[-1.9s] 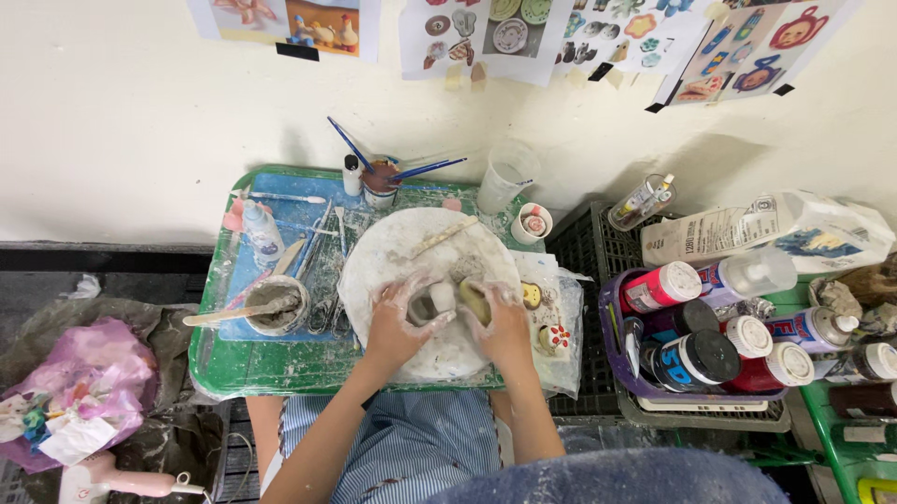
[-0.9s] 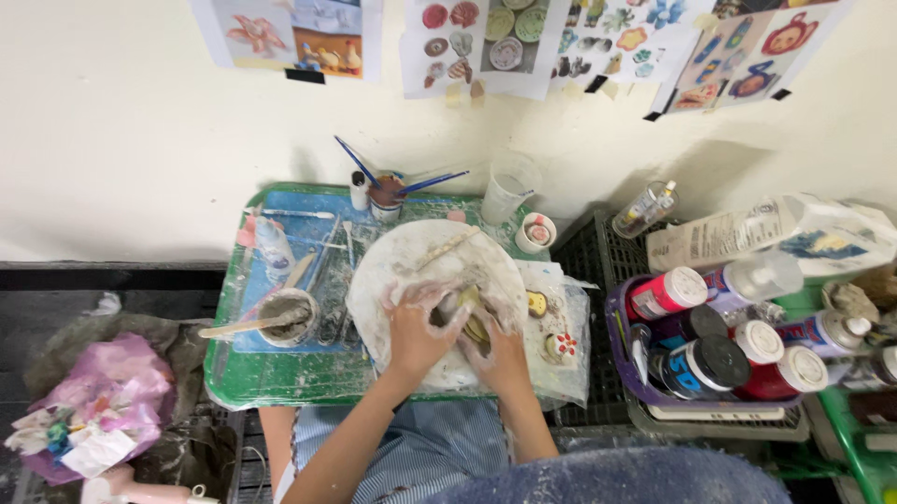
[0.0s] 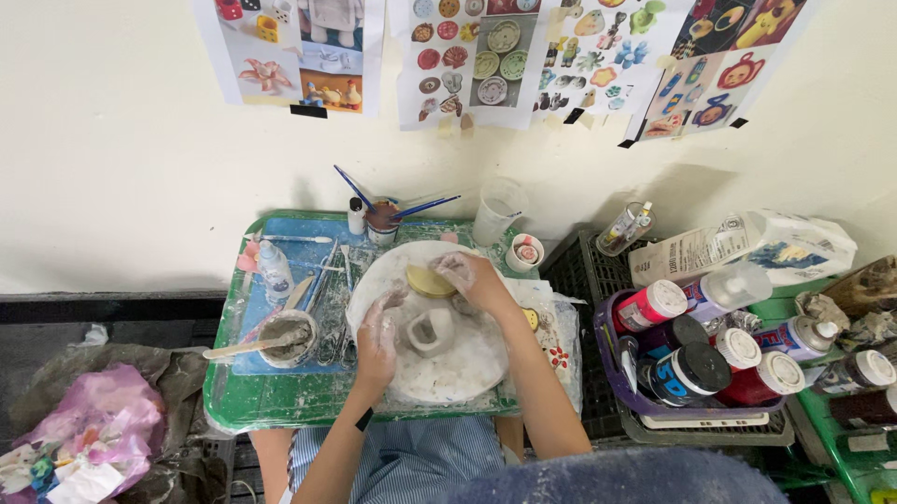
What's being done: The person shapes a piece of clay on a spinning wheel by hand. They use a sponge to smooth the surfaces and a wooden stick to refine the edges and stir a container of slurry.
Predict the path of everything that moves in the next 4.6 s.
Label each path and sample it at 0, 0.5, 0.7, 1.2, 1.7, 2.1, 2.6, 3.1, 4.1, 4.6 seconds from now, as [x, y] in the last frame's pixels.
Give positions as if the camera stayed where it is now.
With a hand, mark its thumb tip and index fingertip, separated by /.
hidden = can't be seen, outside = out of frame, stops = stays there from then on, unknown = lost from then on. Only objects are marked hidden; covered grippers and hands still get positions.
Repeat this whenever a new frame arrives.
left hand: [391, 320]/[396, 293] [443, 356]/[431, 308] [437, 346]/[420, 303] [438, 357]/[425, 329] [446, 362]/[429, 326] [436, 357]/[415, 310] [415, 345]/[422, 309] [410, 350]/[405, 310] [405, 348]/[407, 310] [399, 349]/[399, 312]
right hand: [441, 274]/[442, 268] [470, 314]/[479, 294] [473, 310]/[491, 281] [439, 331]/[430, 306] [438, 329]/[436, 307] [439, 330]/[436, 302] [429, 341]/[429, 308] [439, 336]/[439, 297] [460, 302]/[452, 292] [461, 325]/[449, 312]

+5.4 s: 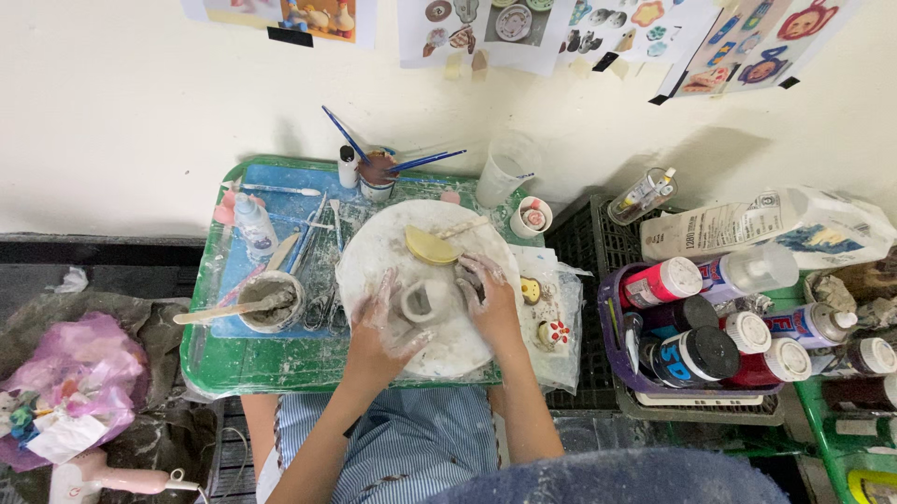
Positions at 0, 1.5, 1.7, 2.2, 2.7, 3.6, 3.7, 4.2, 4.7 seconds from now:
small grey clay pot: [426, 301] [421, 301] [418, 303] [433, 310] [437, 308] [446, 306] stops
round white pottery wheel: [428, 287] [429, 289] [424, 288] [423, 290] [425, 289] [429, 286] [429, 286] [429, 285] [441, 301]
rough lump of clay: [469, 280] [504, 266] [501, 266] [508, 266] [493, 278] [492, 277] [492, 277] [488, 281] [500, 288]
left hand: [426, 337]/[390, 276] [417, 331]/[394, 281] [416, 327]/[393, 280] [428, 336]/[406, 287] [427, 338]/[427, 310] [409, 323]/[417, 309] [405, 325]/[412, 301] [448, 334]/[421, 291] [466, 349]/[426, 283]
right hand: [463, 283]/[465, 260] [521, 237]/[506, 255] [524, 229]/[512, 257] [534, 249]/[510, 245] [510, 254]/[498, 260] [501, 258]/[493, 259] [501, 258]/[493, 262] [501, 261]/[487, 274] [498, 277]/[492, 265]

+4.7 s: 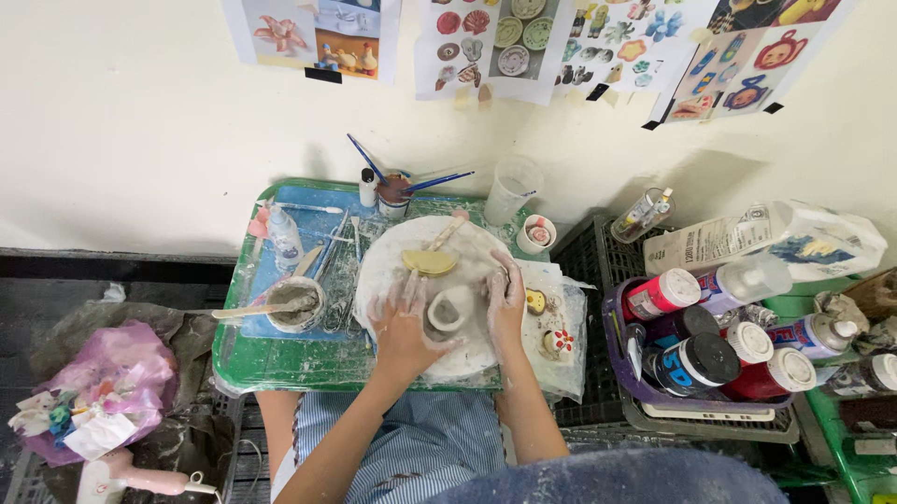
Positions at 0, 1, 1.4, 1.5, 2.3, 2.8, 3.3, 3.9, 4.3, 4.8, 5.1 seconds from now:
small grey clay pot: [450, 309] [450, 309] [450, 309] [450, 309] [442, 291] [442, 290] [446, 288] stops
rough lump of clay: [496, 283] [470, 244] stops
left hand: [463, 342]/[424, 278] [442, 328]/[419, 291] [435, 328]/[417, 303] [433, 331]/[419, 298] [432, 336]/[422, 313] [432, 345]/[418, 307] [433, 351]/[415, 292] [434, 349]/[420, 301] [437, 349]/[422, 309] [418, 345]/[412, 291] [419, 345]/[414, 295]
right hand: [494, 273]/[488, 261] [494, 272]/[501, 252] [447, 323]/[467, 264] [441, 327]/[460, 265] [437, 322]/[467, 261] [428, 317]/[480, 256] [421, 309]/[495, 262] [435, 315]/[489, 265] [446, 320]/[488, 257] [419, 305]/[482, 257] [431, 322]/[484, 261]

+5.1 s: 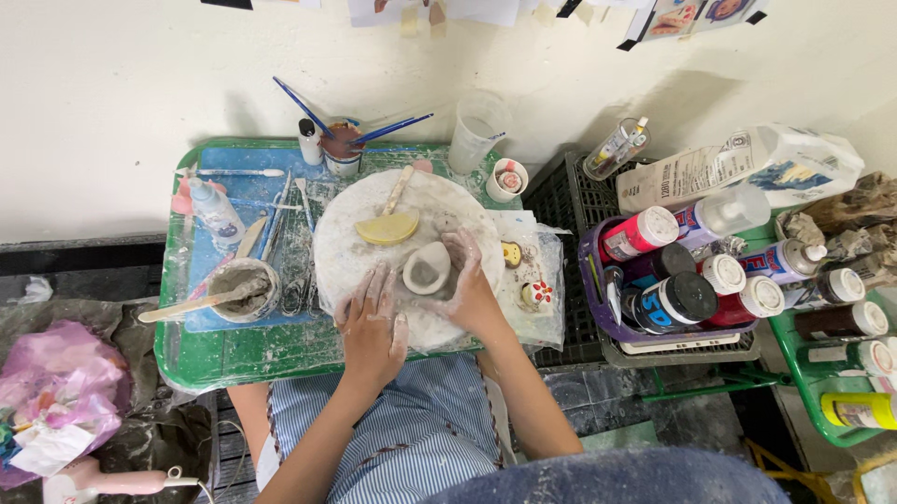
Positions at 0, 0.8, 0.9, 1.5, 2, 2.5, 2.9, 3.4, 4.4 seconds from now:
small grey clay pot: [426, 269] [430, 254] [430, 254] [430, 254] [430, 254] [420, 258] [414, 257] [412, 258] [428, 251]
left hand: [401, 326]/[390, 275] [410, 317]/[401, 289] [405, 297]/[394, 271] [402, 304]/[397, 283] [420, 303]/[396, 240] [420, 292]/[374, 242] [415, 298]/[386, 239] [414, 302]/[364, 233] [412, 324]/[389, 259]
right hand: [412, 301]/[462, 231] [436, 296]/[464, 220] [425, 297]/[468, 222] [446, 286]/[471, 216] [433, 295]/[456, 227] [424, 294]/[444, 232] [421, 292]/[435, 227] [412, 289]/[439, 225] [414, 289]/[465, 224]

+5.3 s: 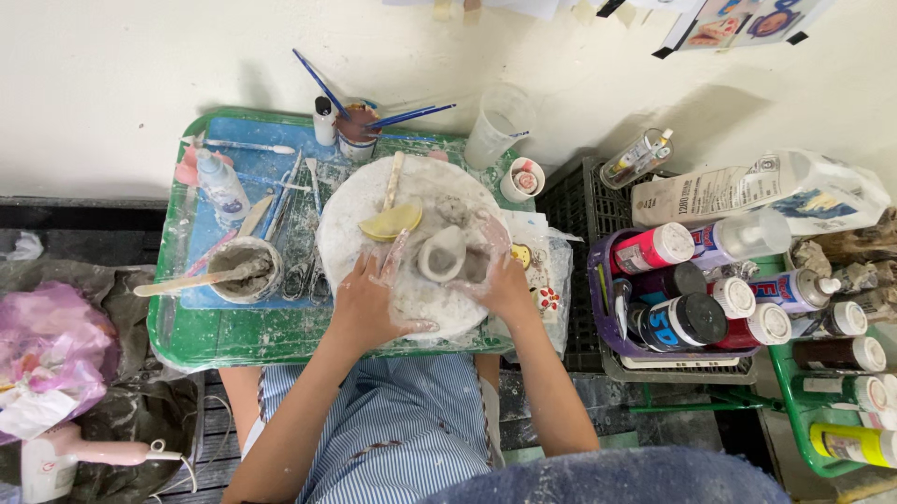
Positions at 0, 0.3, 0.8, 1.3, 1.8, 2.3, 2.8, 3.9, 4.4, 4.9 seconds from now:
thin wooden sculpting stick: [394, 182] [394, 182] [394, 182] [394, 182] [379, 190] [435, 170] [248, 279] [259, 260] [255, 267] [252, 285]
flat wooden stirring stick: [192, 281] [192, 281] [192, 281] [192, 281] [173, 264] [170, 274] [186, 275] [201, 283] [218, 288] [230, 296]
left hand: [433, 331]/[395, 238] [433, 330]/[394, 234] [405, 266]/[384, 229] [323, 284]/[288, 244] [160, 264]/[96, 240] [126, 278]/[121, 264] [161, 278]/[157, 273] [178, 310]/[172, 305] [212, 333]/[208, 320] [217, 350]/[221, 325]
right hand: [447, 286]/[488, 223] [430, 286]/[490, 222] [446, 291]/[490, 219] [377, 179]/[349, 160] [380, 172]/[376, 174] [428, 163]/[422, 140] [271, 311]/[269, 282] [279, 286]/[273, 257] [279, 289]/[267, 271] [276, 295]/[263, 281]

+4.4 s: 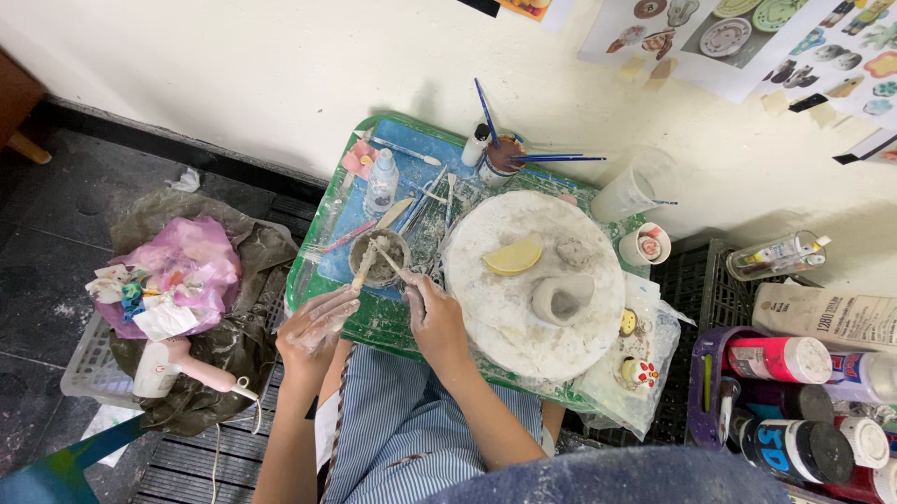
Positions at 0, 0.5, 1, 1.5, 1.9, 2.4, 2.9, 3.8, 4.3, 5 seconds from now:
thin wooden sculpting stick: [395, 266] [390, 281] [402, 263] [409, 264] [411, 266] [406, 261] [413, 259] [424, 271] [417, 265] [425, 275]
flat wooden stirring stick: [360, 274] [365, 284] [367, 282] [371, 244] [357, 242] [342, 243] stops
left hand: [349, 313]/[353, 301] [345, 328]/[358, 308] [344, 322]/[356, 307] [372, 247]/[369, 220] [348, 235]/[334, 206] [332, 240]/[321, 216] [401, 290]/[346, 212] [371, 266]/[303, 221] [377, 267]/[336, 229] [400, 286]/[354, 224]
right hand: [410, 292]/[405, 273] [408, 297]/[402, 281] [418, 276]/[415, 262] [421, 275]/[418, 263] [423, 282]/[422, 265] [413, 278]/[415, 266] [432, 280]/[424, 263] [434, 286]/[432, 264] [441, 283]/[432, 264] [445, 301]/[438, 282]

